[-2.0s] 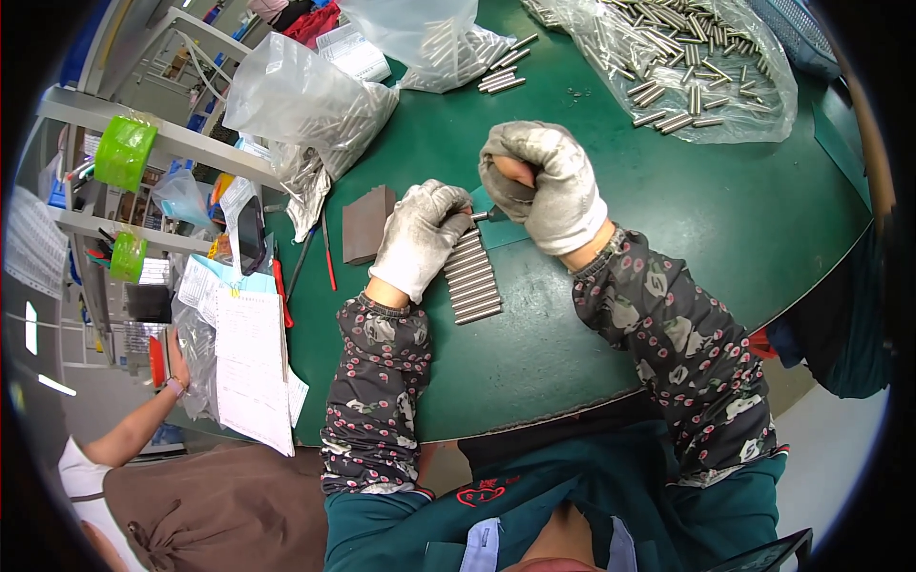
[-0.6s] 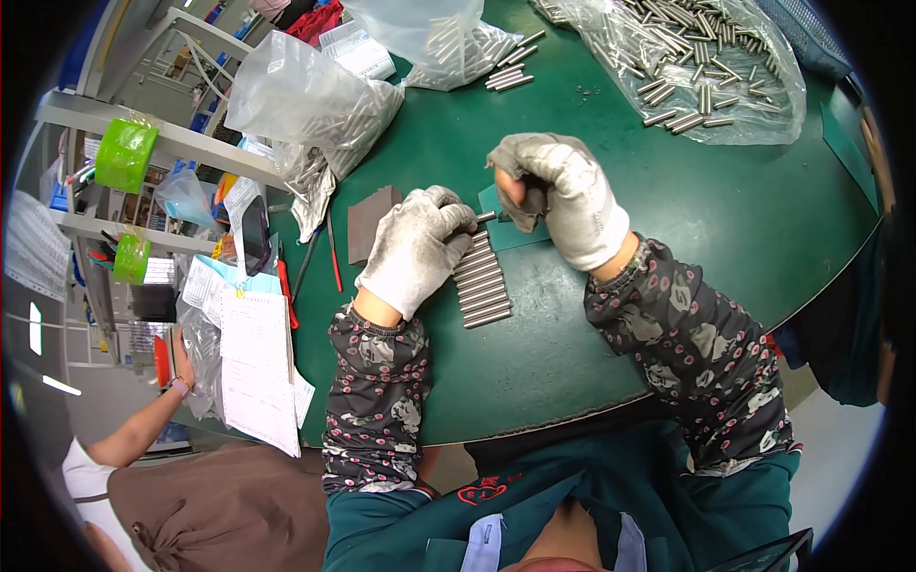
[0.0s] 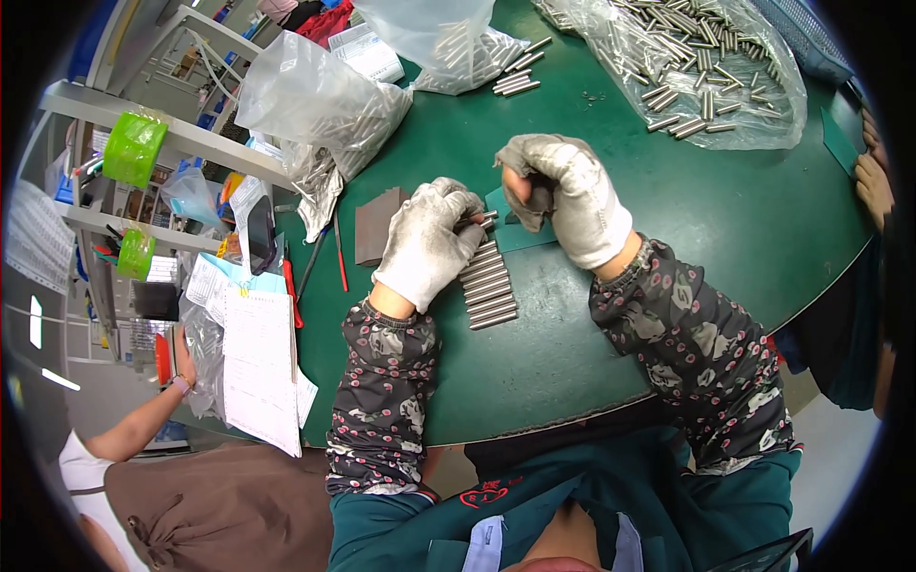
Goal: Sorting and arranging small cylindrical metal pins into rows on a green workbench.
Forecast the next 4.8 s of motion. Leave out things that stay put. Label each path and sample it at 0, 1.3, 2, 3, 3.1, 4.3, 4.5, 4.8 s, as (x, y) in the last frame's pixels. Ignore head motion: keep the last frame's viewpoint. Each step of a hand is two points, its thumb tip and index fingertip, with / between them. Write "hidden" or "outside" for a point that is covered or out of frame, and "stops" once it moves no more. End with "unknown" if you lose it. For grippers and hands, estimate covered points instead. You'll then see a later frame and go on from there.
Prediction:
small steel pin: (482, 237) (492, 226) stops
right hand: (529, 148)/(523, 194) (528, 145)/(545, 197) (542, 141)/(558, 192) (542, 131)/(554, 181) (545, 129)/(554, 180) (516, 143)/(540, 198) (500, 159)/(528, 208) (535, 139)/(550, 195)

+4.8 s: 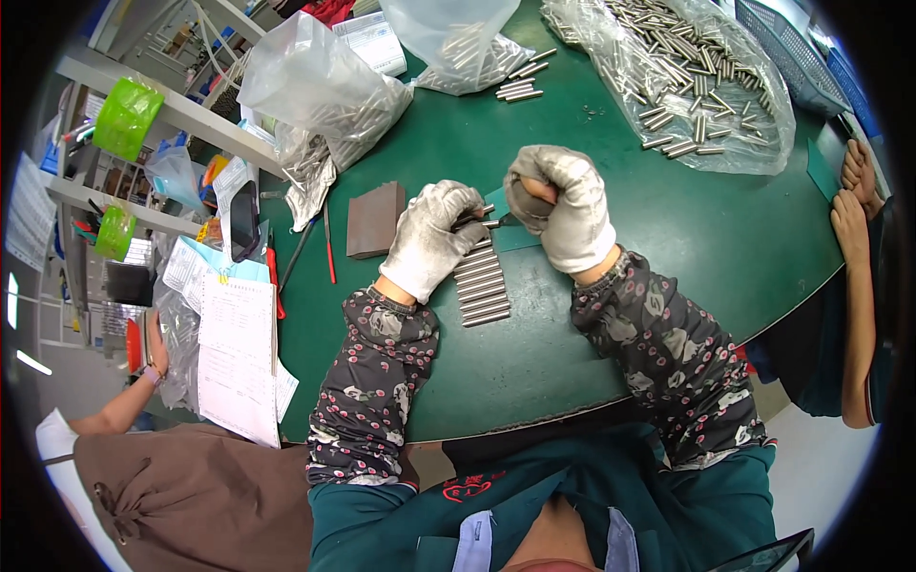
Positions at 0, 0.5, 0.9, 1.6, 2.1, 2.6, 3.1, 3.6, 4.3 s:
right hand: (541, 148)/(549, 201) (545, 147)/(533, 187) (550, 145)/(557, 195) (542, 147)/(550, 204) (547, 144)/(555, 194) (550, 142)/(557, 191) (550, 140)/(558, 189) (541, 141)/(552, 196) (550, 148)/(551, 197)

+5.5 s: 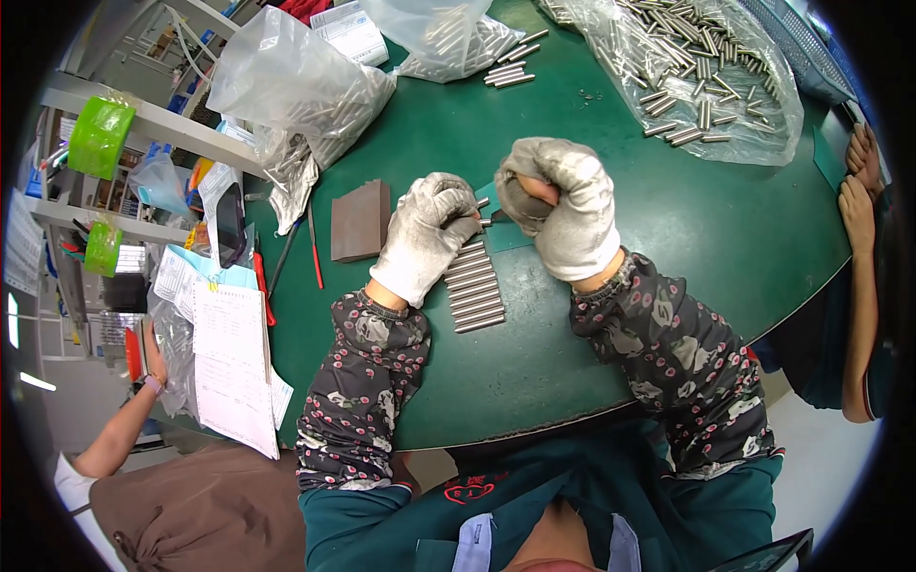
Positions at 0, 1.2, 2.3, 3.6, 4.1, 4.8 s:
dark metal deburring scraper: (501, 216) (513, 214) (526, 206) (514, 207) (520, 203) (487, 215)
left hand: (472, 223)/(470, 213) (466, 224)/(464, 206) (478, 218)/(476, 203) (508, 204)/(505, 188) (511, 200)/(505, 185) (476, 213)/(471, 202)
right hand: (543, 136)/(549, 195) (550, 132)/(555, 186) (559, 129)/(563, 182) (586, 122)/(588, 173) (586, 122)/(587, 174) (548, 137)/(544, 190)

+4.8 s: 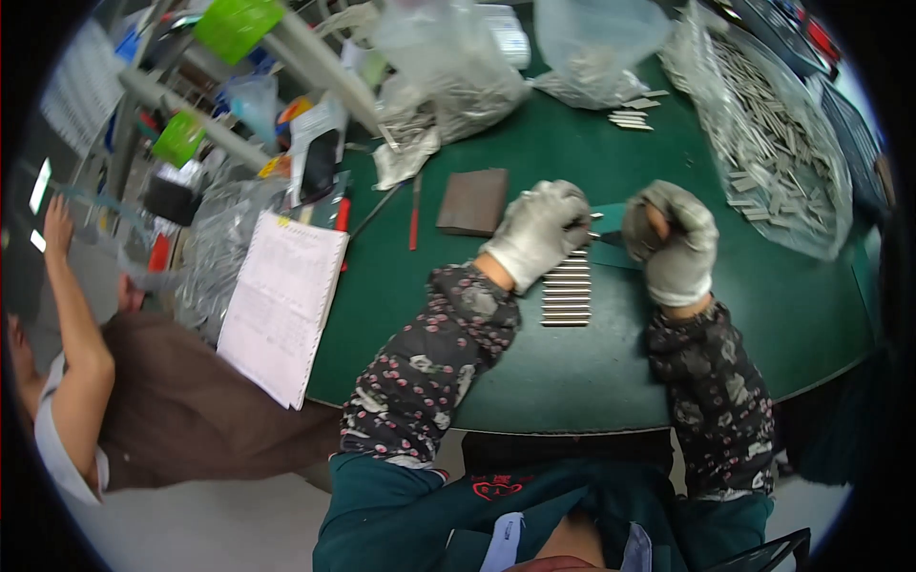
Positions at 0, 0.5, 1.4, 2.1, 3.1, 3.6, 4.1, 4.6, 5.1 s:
dark metal deburring scraper: (613, 237) (629, 244) stops
right hand: (681, 192)/(661, 233) (678, 197)/(669, 240) (677, 193)/(671, 238) (646, 197)/(630, 227) (678, 192)/(666, 233) (674, 190)/(664, 233) (673, 192)/(661, 232) (677, 192)/(670, 234) (680, 192)/(670, 234)

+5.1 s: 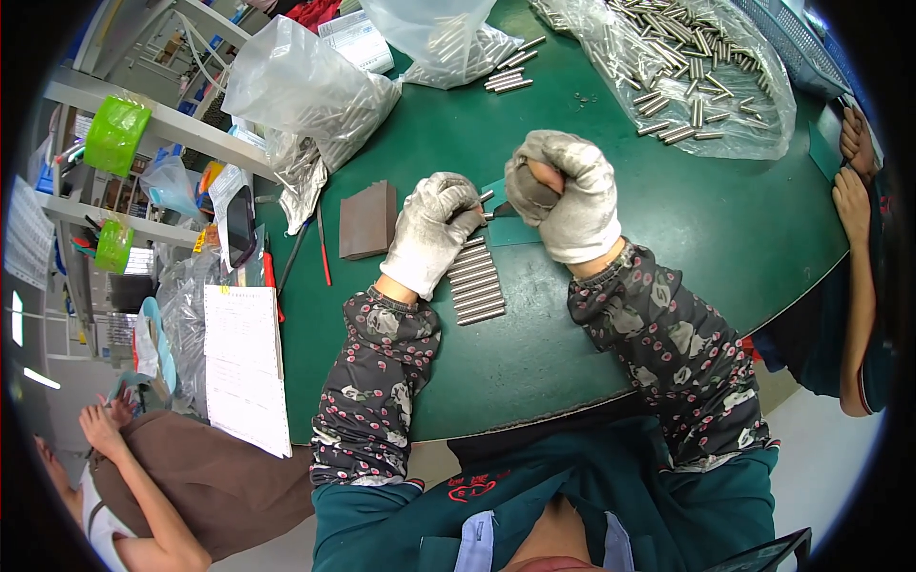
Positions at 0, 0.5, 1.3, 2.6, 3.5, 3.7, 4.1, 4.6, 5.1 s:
small steel pin: (485, 196) (485, 196) (485, 196) (485, 196) (462, 161) (456, 151) stops
small steel pin: (487, 216) (485, 216) (483, 211) (483, 211) (473, 184) (464, 173) (460, 157) stops
small steel pin: (472, 242) (472, 242) (474, 242) (486, 223) (491, 209) stops
small steel pin: (471, 250) (471, 250) (471, 250) (471, 250) (492, 226) stops
left hand: (475, 219)/(474, 203) (477, 217)/(473, 205) (458, 252)/(457, 231) (473, 228)/(472, 215) (473, 232)/(472, 221) (472, 231)/(471, 221) (476, 230)/(473, 220) (483, 227)/(481, 214) (477, 231)/(476, 214)
right hand: (549, 137)/(555, 187) (538, 144)/(546, 193) (541, 141)/(545, 192) (538, 152)/(545, 198) (546, 147)/(553, 195) (544, 147)/(555, 197) (546, 149)/(553, 201) (484, 197)/(468, 210) (561, 147)/(563, 196)

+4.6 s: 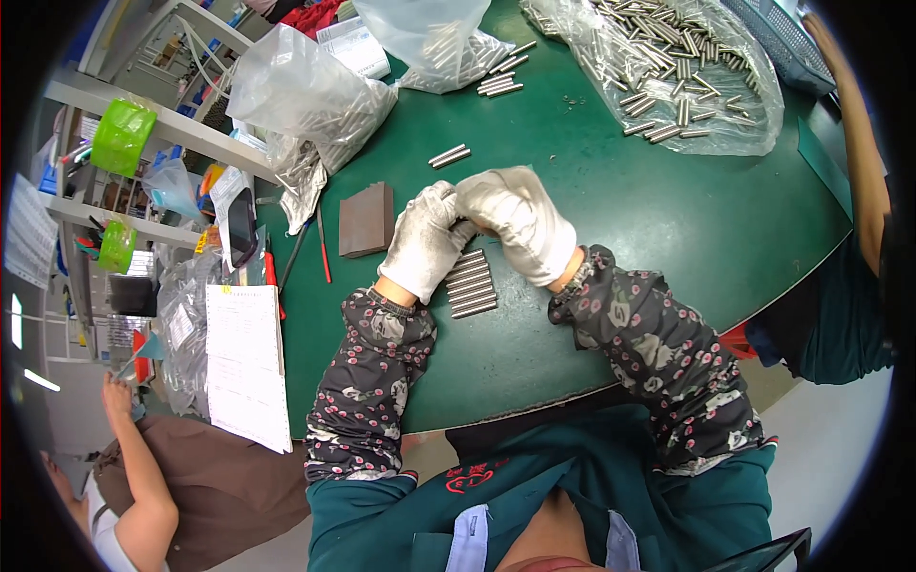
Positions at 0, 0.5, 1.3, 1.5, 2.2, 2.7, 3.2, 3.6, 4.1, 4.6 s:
right hand: (477, 195)/(462, 207) (549, 147)/(552, 194) (547, 158)/(534, 191) (526, 163)/(539, 209) (552, 141)/(554, 190) (538, 153)/(530, 192) (540, 155)/(542, 197) (503, 161)/(524, 206) (538, 144)/(542, 193) (537, 146)/(542, 193)

